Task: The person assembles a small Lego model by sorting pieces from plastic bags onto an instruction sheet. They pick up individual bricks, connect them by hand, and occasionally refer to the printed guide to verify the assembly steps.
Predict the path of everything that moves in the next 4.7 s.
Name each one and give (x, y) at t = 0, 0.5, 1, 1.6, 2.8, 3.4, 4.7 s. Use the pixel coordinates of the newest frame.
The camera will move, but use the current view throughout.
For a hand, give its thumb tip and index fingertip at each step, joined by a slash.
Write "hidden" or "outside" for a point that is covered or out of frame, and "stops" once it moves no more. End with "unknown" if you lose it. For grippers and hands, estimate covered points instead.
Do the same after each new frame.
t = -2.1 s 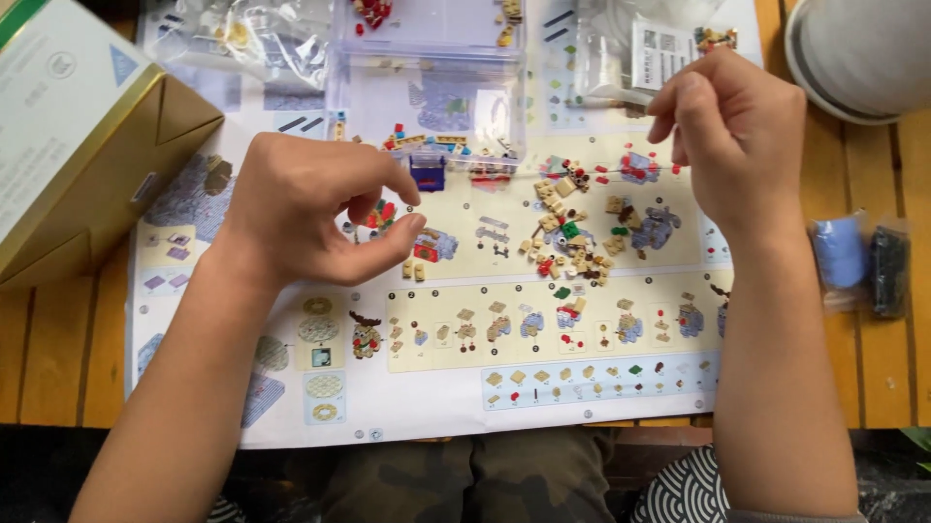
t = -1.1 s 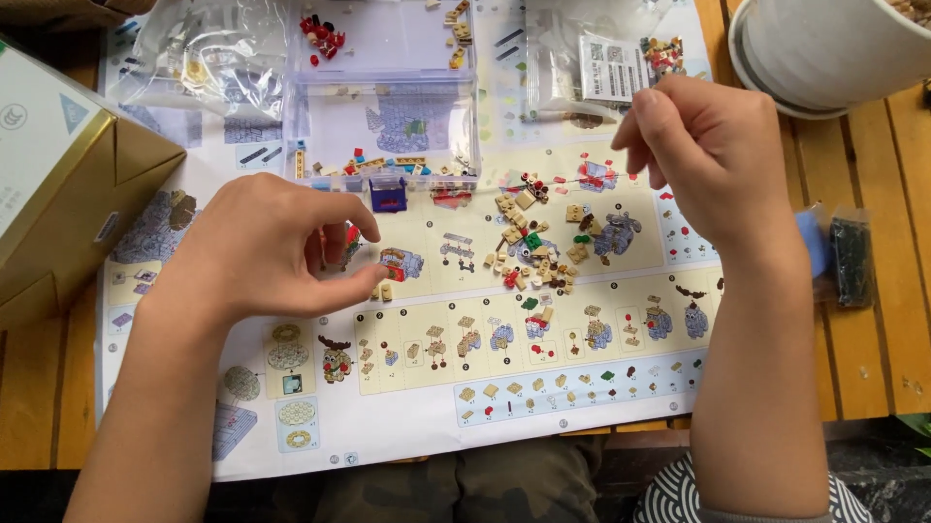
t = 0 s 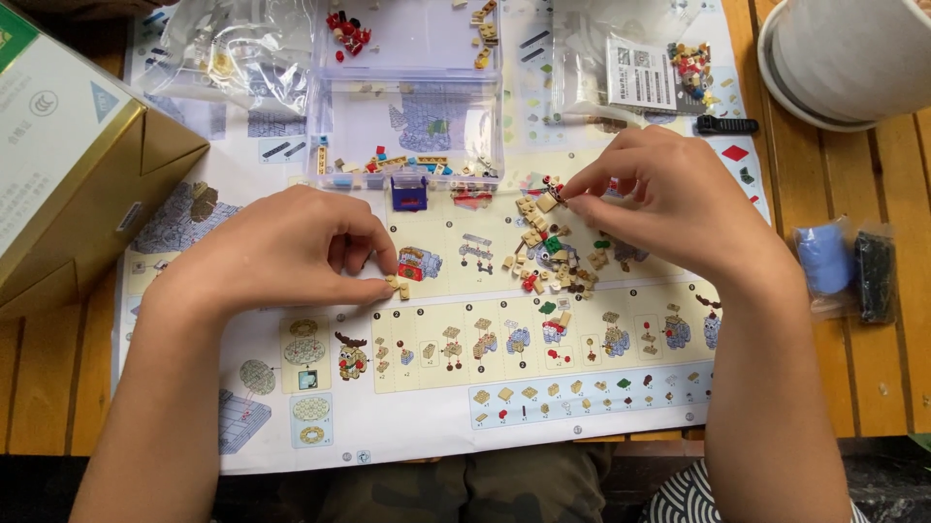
small tan Lego brick assembly: (393, 282) (398, 286) (398, 275) (411, 269) (398, 250) (403, 250) (402, 270)
left hand: (381, 291)/(384, 286) (389, 292)/(388, 293) (394, 284)/(397, 275) (411, 278)/(402, 279) (383, 268)/(385, 264) (396, 271)/(387, 266) (383, 295)/(385, 266)
right hand: (571, 205)/(561, 200) (585, 180)/(573, 176) (595, 178)/(580, 176) (590, 316)/(595, 308) (413, 260)/(421, 244) (417, 254)/(424, 244) (418, 277)/(439, 256)

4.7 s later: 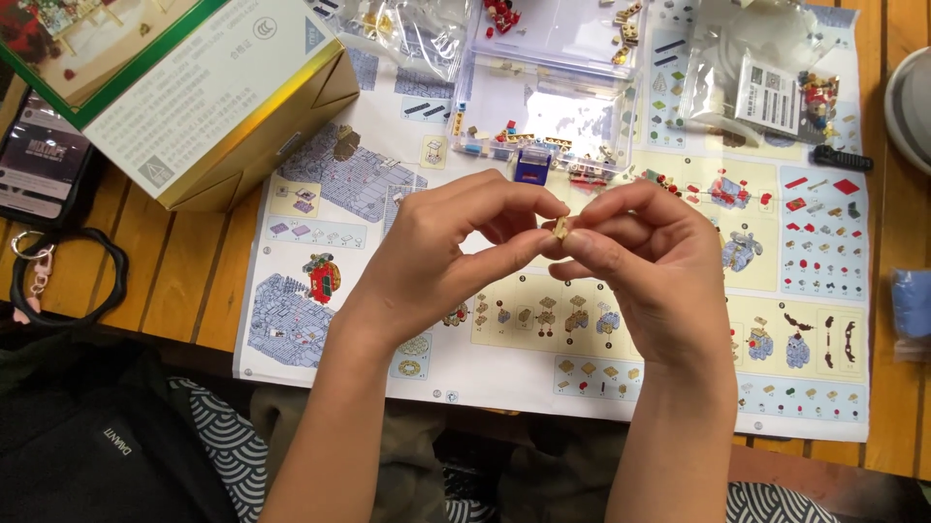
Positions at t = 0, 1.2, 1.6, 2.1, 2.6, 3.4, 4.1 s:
small tan Lego brick assembly: (561, 228) (564, 243) (564, 251) (560, 223) (563, 217) hidden hidden
left hand: (552, 244)/(560, 219) (561, 260)/(566, 236) (562, 266)/(567, 247) (551, 226)/(574, 224) (557, 226)/(570, 231) (564, 212)/(574, 218) (65, 172)/outside
right hand: (569, 238)/(587, 224) (570, 251)/(610, 242) (574, 259)/(608, 238) (562, 230)/(567, 202) (574, 226)/(569, 201) (588, 201)/(585, 185) (664, 165)/(653, 138)

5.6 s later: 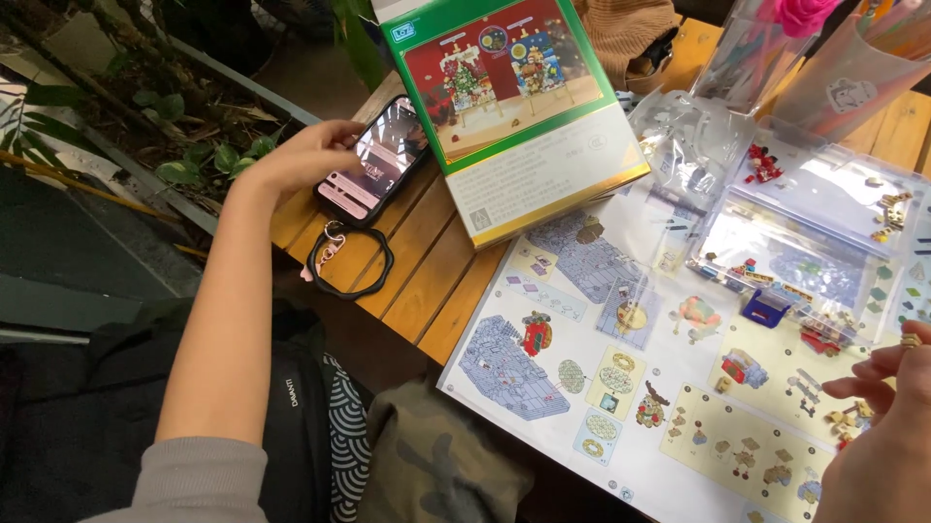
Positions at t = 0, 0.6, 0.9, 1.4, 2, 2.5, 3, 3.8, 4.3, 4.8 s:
small tan Lego brick assembly: (911, 341) (900, 339) (895, 339) (894, 343) (896, 344) (891, 345) (889, 367) (867, 401) (855, 406) (869, 413)
left hand: (361, 170)/(368, 131) (360, 157)/(367, 132) (368, 153)/(368, 133) (365, 148)/(370, 134) (382, 157)/(367, 139) (380, 228)/(384, 213) (883, 374)/(886, 373) (863, 398)/(865, 391) (851, 400)/(846, 391) (873, 415)/(882, 410)
right hand: (921, 349)/(905, 325) (905, 344)/(899, 320) (902, 344)/(892, 323) (902, 355)/(889, 327) (908, 356)/(891, 329) (907, 357)/(896, 338) (906, 381)/(891, 359) (860, 411)/(856, 391) (843, 415)/(849, 398) (864, 420)/(870, 407)

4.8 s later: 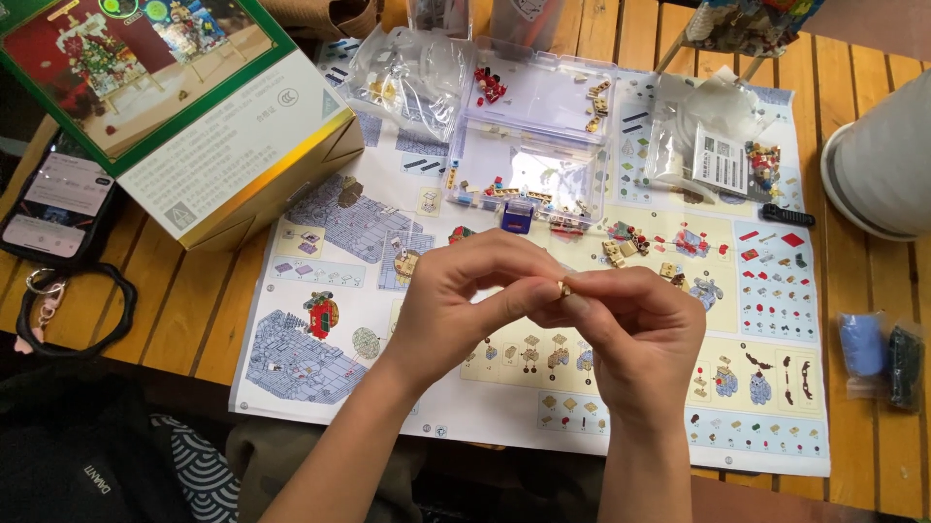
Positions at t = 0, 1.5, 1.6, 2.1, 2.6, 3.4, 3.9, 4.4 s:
small tan Lego brick assembly: (563, 289) (563, 276) (564, 280) (552, 291) (541, 308) (538, 305) (568, 289) (548, 283)
left hand: (554, 292)/(563, 284) (550, 286)/(556, 264) (553, 287)/(555, 272) (542, 292)/(546, 286) (531, 307)/(535, 304) (533, 306)/(539, 301) (556, 293)/(563, 287) (540, 286)/(553, 282)
right hand: (567, 296)/(573, 282) (571, 286)/(579, 267) (572, 291)/(580, 271) (559, 304)/(568, 284) (548, 322)/(553, 304) (541, 321)/(545, 302) (655, 295)/(653, 257) (703, 314)/(687, 300)

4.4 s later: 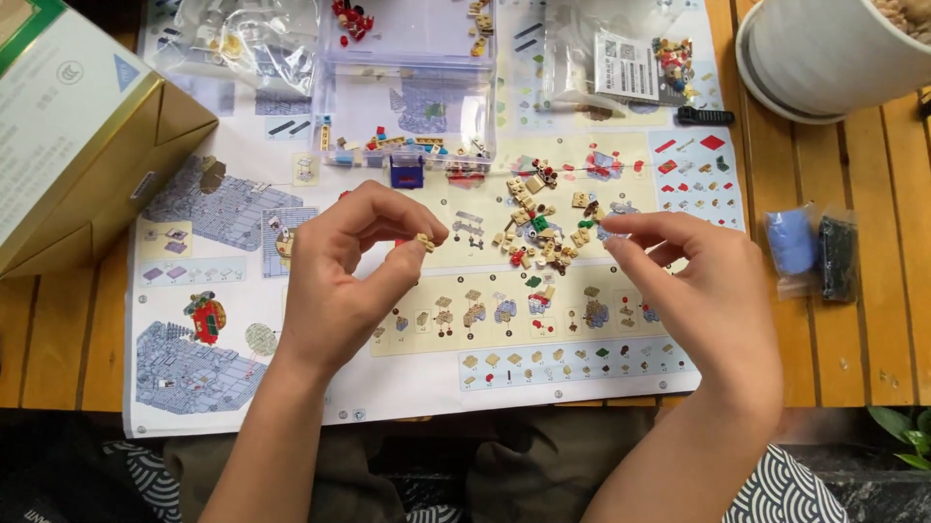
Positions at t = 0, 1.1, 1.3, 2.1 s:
small tan Lego brick assembly: (425, 243) (407, 206) (395, 205) (389, 206)
left hand: (417, 247)/(430, 240) (403, 213)/(405, 210) (393, 217)/(391, 213) (386, 221)/(383, 209)
right hand: (616, 243)/(601, 231) (509, 239)/(511, 247) (514, 242)/(511, 249) (515, 247)/(502, 241)

